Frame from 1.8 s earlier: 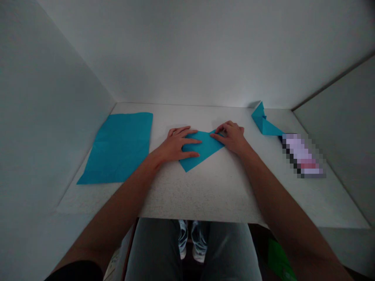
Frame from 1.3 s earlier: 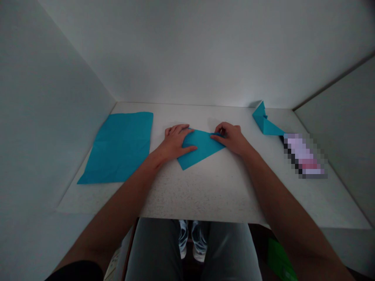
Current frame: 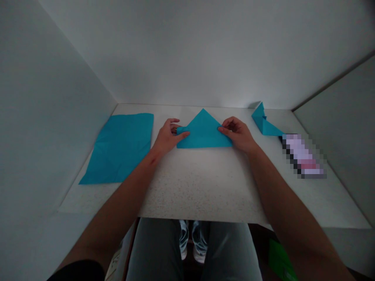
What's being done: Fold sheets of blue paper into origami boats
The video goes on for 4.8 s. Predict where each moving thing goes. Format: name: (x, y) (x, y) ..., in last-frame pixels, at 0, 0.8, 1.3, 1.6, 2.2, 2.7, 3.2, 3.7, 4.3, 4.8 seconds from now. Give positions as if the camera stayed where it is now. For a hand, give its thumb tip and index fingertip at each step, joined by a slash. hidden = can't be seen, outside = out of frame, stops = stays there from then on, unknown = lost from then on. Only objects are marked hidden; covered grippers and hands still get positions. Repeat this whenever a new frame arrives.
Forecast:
blue origami paper boat: (203, 133) (205, 126) (206, 126) (204, 122) (204, 119) (202, 119) (202, 125) (203, 134) (207, 134) (205, 125)
left hand: (189, 134)/(180, 122) (183, 134)/(186, 122) (183, 130)/(184, 121) (182, 124)/(182, 120) (184, 126)/(179, 133) (179, 124)/(180, 122) (184, 123)/(178, 126) (184, 125)/(181, 122) (177, 125)/(183, 132) (176, 122)/(185, 121)
right hand: (217, 129)/(224, 128) (222, 122)/(221, 124) (229, 123)/(222, 120) (221, 129)/(222, 124) (225, 122)/(225, 127) (223, 122)/(223, 120) (223, 122)/(225, 123) (221, 123)/(221, 124) (232, 119)/(223, 126) (228, 125)/(224, 126)

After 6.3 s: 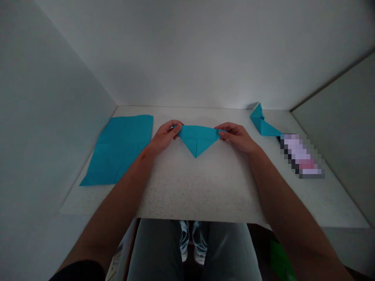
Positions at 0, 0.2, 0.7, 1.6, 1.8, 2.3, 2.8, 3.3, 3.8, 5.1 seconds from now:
blue origami paper boat: (197, 138) (199, 138) (195, 140) (199, 132) (200, 130) (199, 128) (202, 132) (202, 138) (198, 136) (199, 125)
left hand: (184, 126)/(182, 128) (183, 125)/(181, 129) (193, 133)/(196, 128) (189, 128)/(187, 124) (188, 131)/(188, 128) (191, 133)/(187, 127) (193, 137)/(189, 135) (199, 148)/(200, 133) (194, 139)/(197, 130) (177, 119)/(173, 121)
right hand: (218, 134)/(216, 130) (221, 133)/(220, 137) (205, 138)/(209, 141) (207, 132)/(210, 131) (211, 128)/(211, 127) (207, 134)/(207, 126) (210, 130)/(211, 129) (199, 145)/(199, 129) (207, 133)/(201, 131) (215, 124)/(217, 129)

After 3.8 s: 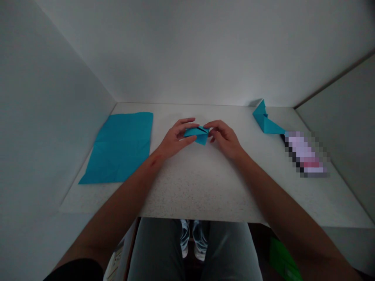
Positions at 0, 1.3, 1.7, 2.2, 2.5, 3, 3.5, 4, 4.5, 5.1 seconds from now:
blue origami paper boat: (199, 134) (200, 123) (200, 123) (196, 126) (192, 125) (187, 126) (244, 107) (252, 121) (254, 125) (254, 125)
blue paper sheet: (120, 147) (120, 147) (120, 147) (120, 147) (120, 147) (120, 147) (120, 147) (120, 147) (123, 151) (195, 178)
left hand: (195, 137)/(198, 127) (178, 116)/(174, 119) (186, 123)/(178, 116) (187, 120)/(187, 126) (173, 113)/(177, 121) (168, 110)/(177, 119) (176, 115)/(183, 123) (182, 124)/(183, 124) (137, 192)/(127, 164) (184, 217)/(198, 204)
right hand: (208, 131)/(203, 129) (217, 122)/(219, 127) (217, 121)/(221, 125) (207, 130)/(204, 136) (209, 128)/(206, 130) (206, 135)/(207, 136) (258, 122)/(254, 123) (243, 138)/(243, 135) (239, 137)/(240, 138) (236, 150)/(236, 140)

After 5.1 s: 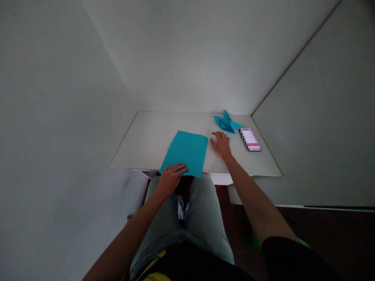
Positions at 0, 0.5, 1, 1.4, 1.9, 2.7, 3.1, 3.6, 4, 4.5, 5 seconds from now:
blue paper sheet: (186, 154) (171, 133) (177, 153) (181, 154) (185, 148) (183, 150) (185, 160) (188, 163) (192, 154) (189, 151) (188, 151)
left hand: (179, 174)/(187, 169) (148, 144)/(151, 142) (175, 169)/(175, 173) (180, 158)/(183, 159) (187, 146)/(181, 136) (172, 148)/(176, 142) (165, 181)/(174, 158) (171, 168)/(175, 160) (185, 153)/(186, 143) (185, 149)/(181, 138) (180, 159)/(182, 149)
right hand: (212, 139)/(213, 134) (232, 142)/(230, 139) (215, 141)/(215, 136) (177, 158)/(175, 149) (190, 144)/(192, 134) (193, 141)/(190, 138) (202, 164)/(196, 154) (205, 170)/(203, 164) (200, 148)/(202, 137) (194, 149)/(196, 140) (196, 153)/(193, 146)

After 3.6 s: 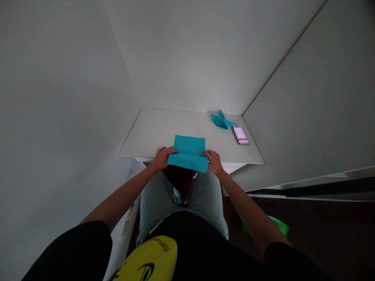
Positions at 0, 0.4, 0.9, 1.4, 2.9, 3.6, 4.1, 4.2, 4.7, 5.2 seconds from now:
blue paper sheet: (189, 154) (192, 145) (189, 144) (188, 143) (188, 142) (190, 151) stops
left hand: (173, 158)/(177, 150) (186, 145)/(187, 136) (186, 142)/(182, 133) (182, 150)/(183, 142) (188, 150)/(187, 142) (182, 148)/(186, 149) (187, 158)/(188, 154) (187, 163)/(187, 154) (183, 157)/(184, 155) (185, 155)/(191, 150)
right hand: (203, 160)/(201, 155) (199, 140)/(201, 131) (193, 142)/(195, 135) (195, 145)/(192, 140) (193, 146)/(195, 142) (189, 167)/(187, 154) (191, 160)/(194, 149) (192, 161)/(195, 150) (197, 156)/(197, 154) (196, 151)/(194, 144)

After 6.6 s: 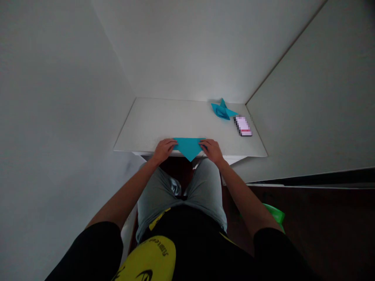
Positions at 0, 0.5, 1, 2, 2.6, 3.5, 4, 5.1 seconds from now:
blue paper sheet: (190, 148) (190, 152) (190, 150) (190, 151) (188, 151) (188, 141) (189, 147) (201, 142)
left hand: (174, 146)/(178, 142) (175, 150)/(177, 150) (178, 150)/(176, 142) (176, 148)/(179, 146) (183, 157)/(189, 146) (175, 142)/(175, 141) (176, 154)/(179, 152) (192, 141)/(195, 137)
right hand: (201, 146)/(199, 142) (203, 152)/(200, 151) (202, 147)/(201, 142) (203, 147)/(201, 146) (192, 161)/(187, 146) (199, 143)/(200, 143) (200, 155)/(199, 151) (199, 146)/(201, 137)

